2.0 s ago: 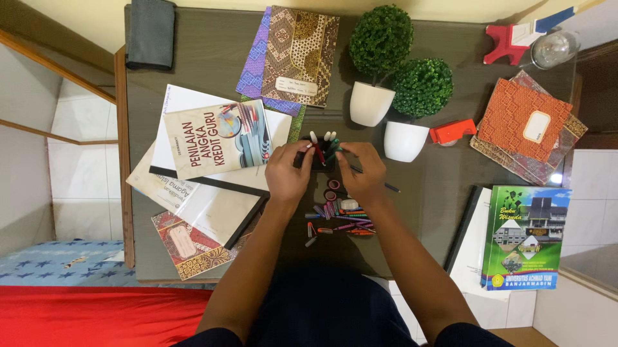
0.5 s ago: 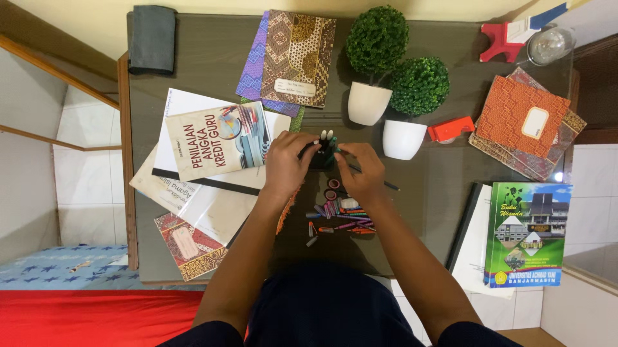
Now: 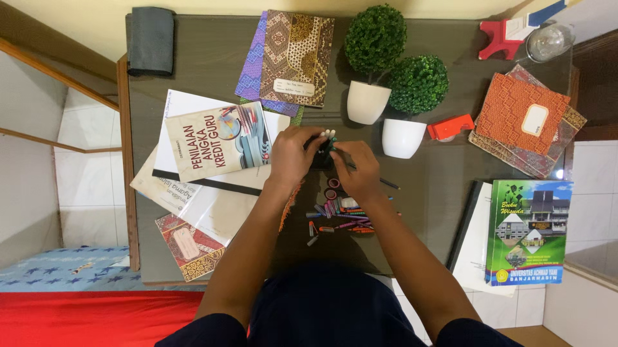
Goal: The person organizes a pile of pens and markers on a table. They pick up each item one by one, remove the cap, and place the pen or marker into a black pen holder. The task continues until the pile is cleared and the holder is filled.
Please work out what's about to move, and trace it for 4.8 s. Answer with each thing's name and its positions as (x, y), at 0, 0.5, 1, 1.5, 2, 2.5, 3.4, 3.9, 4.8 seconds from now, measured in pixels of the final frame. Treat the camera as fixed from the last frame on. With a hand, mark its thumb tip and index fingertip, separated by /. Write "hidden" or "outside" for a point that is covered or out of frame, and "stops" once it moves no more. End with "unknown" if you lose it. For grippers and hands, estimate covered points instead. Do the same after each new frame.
red marker with white cap: hidden hidden hidden hidden (302, 165) (314, 144) (317, 147) stops
left hand: (323, 137)/(320, 131) (322, 137)/(319, 129) (320, 137)/(318, 128) (312, 153)/(306, 136) (305, 166)/(302, 158) (310, 143)/(309, 135) (312, 137)/(310, 127) (315, 136)/(313, 124) (315, 141)/(316, 131)
right hand: (333, 152)/(338, 145) (328, 149)/(334, 142) (330, 147)/(335, 138) (331, 150)/(337, 142) (334, 157)/(333, 152) (333, 157)/(330, 152) (330, 142)/(332, 125) (332, 141)/(335, 125) (328, 146)/(330, 134)

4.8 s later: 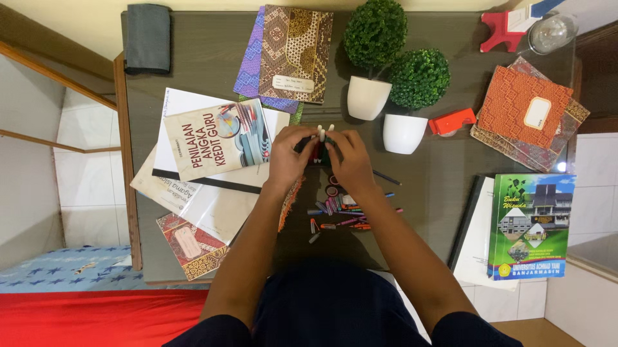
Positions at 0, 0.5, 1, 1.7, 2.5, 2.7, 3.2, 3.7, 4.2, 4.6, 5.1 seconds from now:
pink pen: (353, 221) (353, 221) (353, 221) (353, 221) (353, 221) (353, 221) (353, 227) (354, 227) (358, 231) stops
left hand: (315, 140)/(316, 131) (322, 141)/(320, 127) (322, 137)/(322, 126) (318, 140)/(314, 121) (323, 216)/(325, 209) (321, 228)/(324, 219) (330, 221)/(333, 214) (334, 220)/(333, 205) (331, 223)/(338, 201) (331, 232)/(337, 211) (324, 227)/(330, 222)
right hand: (329, 146)/(330, 133) (331, 153)/(331, 143) (330, 148)/(330, 138) (331, 147)/(333, 132) (355, 205)/(353, 197) (357, 221)/(356, 213) (364, 221)/(362, 217) (363, 222)/(363, 218) (373, 233)/(375, 229) (373, 232)/(375, 226) (359, 249)/(361, 243)

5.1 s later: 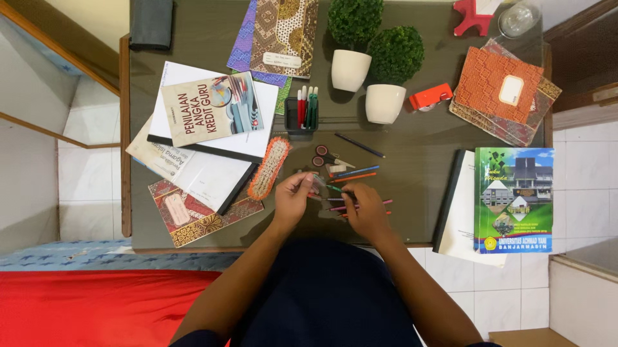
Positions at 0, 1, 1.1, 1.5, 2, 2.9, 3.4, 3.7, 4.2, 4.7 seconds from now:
green pen: (340, 191) (328, 197) (327, 197) (326, 195) (324, 180) (308, 106) hidden hidden hidden hidden
left hand: (310, 177)/(317, 175) (312, 197)/(313, 188) (311, 198)/(314, 191) (310, 193)/(312, 187) (316, 184)/(315, 175) (287, 120)/(285, 108) (292, 101)/(289, 90) (292, 100)/(290, 91) (291, 97)/(289, 88) (292, 96)/(288, 81)
right hand: (343, 195)/(345, 190) (337, 202)/(335, 196) (338, 203)/(334, 197) (333, 199)/(331, 195) (322, 185)/(321, 172) (314, 84)/(314, 74) (290, 86)/(287, 79) (289, 85)/(287, 78) (287, 85)/(287, 78) (289, 86)/(287, 72)

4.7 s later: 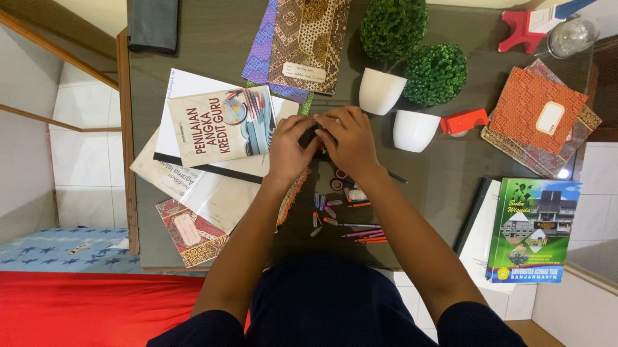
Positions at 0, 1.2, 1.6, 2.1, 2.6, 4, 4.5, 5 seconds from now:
purple pen: (359, 226) (359, 226) (365, 229) (360, 225) (365, 222) (365, 246) (368, 245) (359, 249)
purple pen cap: (323, 202) (323, 202) (323, 202) (323, 202) (323, 205) (335, 244) (339, 250) hidden
left hand: (318, 138)/(315, 120) (321, 240)/(322, 231) (324, 250)/(325, 244) (323, 248)/(326, 239) (324, 228)/(323, 213) (339, 266)/(344, 257) (343, 275)/(347, 266) (341, 275)/(346, 268)
right hand: (318, 132)/(317, 117) (392, 240)/(391, 236) (378, 251)/(378, 245) (369, 245)/(368, 239) (376, 243)/(376, 240) (386, 273)/(384, 268) (386, 272)/(385, 267) (379, 275)/(377, 269)

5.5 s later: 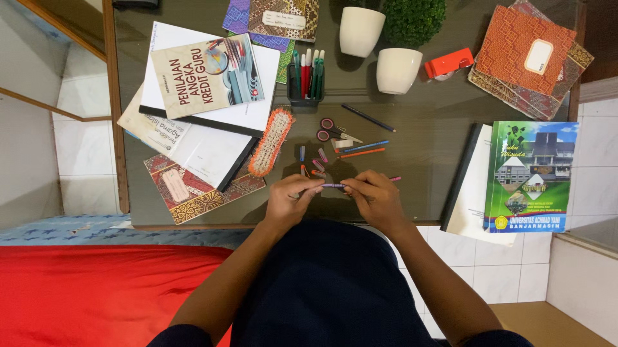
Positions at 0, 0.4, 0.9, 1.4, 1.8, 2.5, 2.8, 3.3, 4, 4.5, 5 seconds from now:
purple pen: (336, 186) (327, 181) (320, 154) (290, 111) (284, 88) (293, 74) stops
left hand: (319, 188)/(322, 180) (314, 182)/(315, 172) (316, 156)/(316, 147) (289, 108)/(286, 103) (290, 77)/(284, 71) (298, 63)/(291, 57) (299, 60)/(292, 55) (300, 60)/(292, 55) (296, 56)/(290, 45) (295, 67)/(290, 53) (313, 125)/(312, 117)
right hand: (346, 188)/(343, 182) (333, 185)/(330, 176) (323, 158)/(322, 147) (334, 130)/(336, 116) (327, 105)/(328, 92) (322, 95)/(322, 82) (322, 94)/(322, 81) (322, 92)/(323, 79) (323, 93)/(323, 80) (328, 94)/(328, 83) (346, 122)/(348, 114)

